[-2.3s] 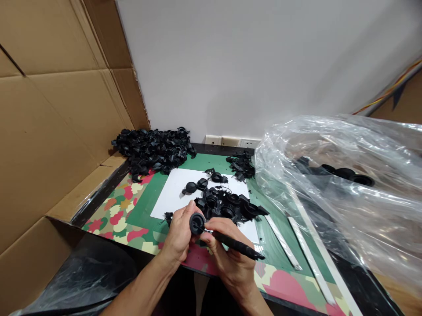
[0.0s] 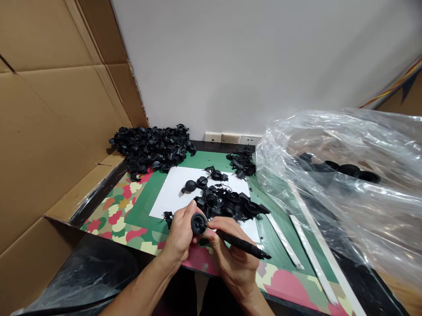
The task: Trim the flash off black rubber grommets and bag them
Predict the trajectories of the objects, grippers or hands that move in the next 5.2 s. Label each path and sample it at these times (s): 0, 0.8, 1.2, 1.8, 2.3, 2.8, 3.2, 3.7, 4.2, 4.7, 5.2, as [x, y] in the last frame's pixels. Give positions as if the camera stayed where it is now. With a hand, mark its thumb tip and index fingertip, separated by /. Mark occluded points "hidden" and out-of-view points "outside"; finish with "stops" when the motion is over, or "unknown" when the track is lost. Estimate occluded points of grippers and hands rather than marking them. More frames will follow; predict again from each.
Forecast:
black ribbed rubber grommet: [198, 224] [199, 225] [195, 224] [196, 224] [199, 225] [193, 223] [193, 223] [198, 224] [188, 222] [192, 224] [196, 222]
black-handled trimming tool: [239, 243] [226, 257] [257, 252] [234, 245] [231, 240] [266, 250] [232, 251] [196, 244] [235, 249] [195, 253] [195, 249]
left hand: [200, 198]/[202, 220] [200, 200]/[203, 222] [195, 198]/[199, 220] [199, 198]/[201, 219] [199, 200]/[203, 220] [194, 196]/[198, 217] [194, 197]/[198, 218] [199, 201]/[200, 221] [183, 193]/[194, 215] [188, 197]/[197, 218] [192, 201]/[200, 219]
right hand: [210, 231]/[208, 228] [204, 235]/[198, 234] [224, 232]/[222, 232] [208, 234]/[207, 230] [207, 229]/[205, 231] [229, 231]/[227, 231] [224, 240]/[211, 236] [206, 233]/[191, 235] [212, 228]/[216, 237] [200, 233]/[190, 224] [204, 232]/[194, 225]

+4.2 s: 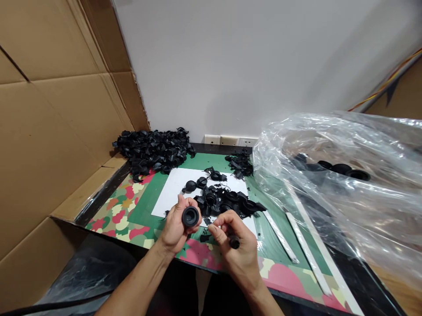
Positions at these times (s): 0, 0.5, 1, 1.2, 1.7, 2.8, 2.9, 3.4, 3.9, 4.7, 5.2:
black ribbed rubber grommet: [190, 217] [193, 219] [197, 218] [198, 216] [188, 212] [197, 216] [197, 217] [188, 216] [188, 216] [208, 206] [194, 210]
black-handled trimming tool: [233, 241] [196, 247] [197, 243] [197, 241] [229, 243] [197, 239] [195, 241] [224, 242] [204, 244] [236, 221] [246, 220]
left hand: [185, 190]/[195, 211] [189, 193]/[198, 214] [193, 197]/[201, 215] [193, 200]/[201, 213] [181, 190]/[194, 210] [195, 196]/[200, 214] [195, 198]/[200, 215] [178, 192]/[193, 213] [180, 192]/[194, 214] [200, 204]/[199, 208] [190, 205]/[199, 201]
right hand: [212, 223]/[216, 231] [201, 228]/[191, 220] [205, 227]/[195, 221] [202, 227]/[192, 223] [209, 228]/[206, 234] [204, 226]/[193, 218] [203, 229]/[191, 222] [208, 226]/[215, 235] [200, 229]/[190, 219] [213, 212]/[208, 216] [226, 210]/[221, 210]

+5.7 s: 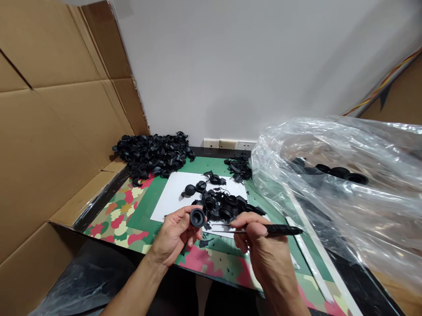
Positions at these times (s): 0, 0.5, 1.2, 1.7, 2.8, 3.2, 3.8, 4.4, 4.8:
black ribbed rubber grommet: [196, 218] [198, 220] [200, 222] [199, 218] [204, 224] stops
black-handled trimming tool: [264, 230] [244, 241] [237, 242] [247, 260] [239, 224] [247, 223] [233, 232] [250, 223] [237, 232]
left hand: [192, 213]/[201, 209] [194, 216]/[203, 213] [197, 215]/[203, 219] [196, 213]/[202, 221] [201, 216]/[206, 220] stops
right hand: [251, 223]/[232, 228] [214, 232]/[210, 225] [213, 230]/[207, 229] [217, 232]/[210, 231] [214, 220]/[211, 224] [223, 219]/[221, 223] [211, 225]/[207, 227] [226, 218]/[224, 222] [214, 225]/[210, 225]

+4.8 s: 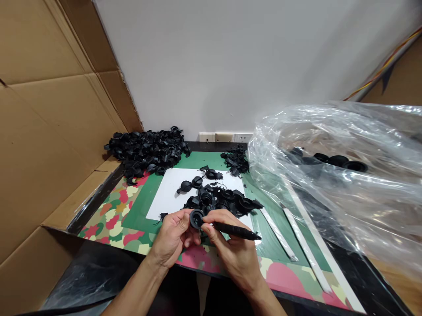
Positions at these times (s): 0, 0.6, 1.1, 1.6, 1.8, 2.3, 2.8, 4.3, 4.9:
black-handled trimming tool: [231, 230] [215, 250] [255, 256] [257, 243] [249, 244] [232, 237] [220, 254] [234, 239] [242, 220]
left hand: [193, 212]/[199, 221] [197, 214]/[201, 215] [190, 209]/[202, 217] [192, 210]/[198, 210] [193, 211]/[199, 208] [193, 211]/[203, 213] [198, 213]/[202, 209] [198, 212]/[198, 209] [199, 210]/[199, 211]
right hand: [207, 224]/[203, 224] [203, 231]/[192, 230] [224, 230]/[219, 228] [226, 226]/[224, 226] [218, 228]/[215, 226] [207, 226]/[202, 226] [204, 230]/[195, 229] [210, 226]/[204, 225] [217, 217]/[216, 219]

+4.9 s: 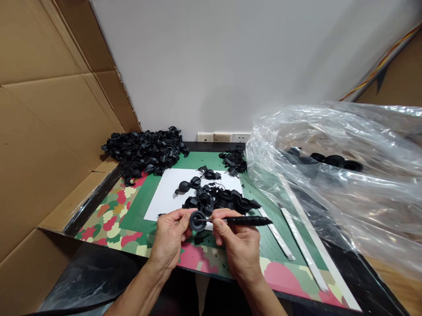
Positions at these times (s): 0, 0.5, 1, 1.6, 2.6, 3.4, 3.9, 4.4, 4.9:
black ribbed rubber grommet: [197, 221] [196, 222] [195, 221] [197, 223] [196, 221] [198, 225] [199, 221] [191, 219] [189, 220]
black-handled trimming tool: [240, 220] [235, 239] [239, 218] [210, 221] [239, 216] [202, 225] [244, 218] [241, 219] [227, 225]
left hand: [197, 211]/[197, 212] [196, 211]/[196, 212] [195, 211]/[195, 213] [197, 215]/[196, 215] [196, 212]/[194, 213] [196, 214]/[198, 214] [197, 211]/[196, 213] [190, 211]/[189, 214] [187, 212]/[187, 212]
right hand: [215, 218]/[214, 220] [208, 228]/[204, 228] [225, 216]/[222, 223] [204, 222]/[202, 231] [222, 216]/[224, 228] [209, 227]/[200, 228] [221, 217]/[223, 227] [223, 213]/[219, 210] [206, 220]/[202, 222]

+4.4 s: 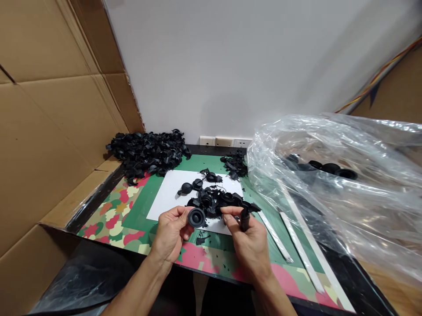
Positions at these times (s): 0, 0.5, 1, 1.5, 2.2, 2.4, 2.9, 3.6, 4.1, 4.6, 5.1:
black ribbed rubber grommet: [196, 218] [194, 219] [192, 216] [197, 221] [201, 228] [161, 188] [161, 196] [203, 218] [210, 218] [207, 218] [199, 221]
black-handled trimming tool: [244, 219] [230, 225] [216, 237] [204, 234] [279, 223] [269, 225] [261, 226] [234, 215] [233, 208] [228, 208] [224, 219]
left hand: [195, 210]/[193, 213] [193, 210]/[192, 211] [190, 207]/[189, 209] [197, 211]/[201, 213] [201, 224]/[201, 212] [165, 190]/[163, 183] [167, 196]/[165, 195] [209, 230]/[202, 209] [208, 233]/[206, 209] [210, 229]/[207, 208] [205, 232]/[204, 212]
right hand: [226, 213]/[222, 211] [210, 219]/[206, 221] [204, 224]/[198, 222] [196, 228]/[194, 230] [253, 210]/[247, 220] [246, 213]/[241, 222] [239, 214]/[235, 222] [217, 213]/[216, 221] [216, 207]/[221, 222] [215, 207]/[215, 224] [205, 219]/[207, 227]

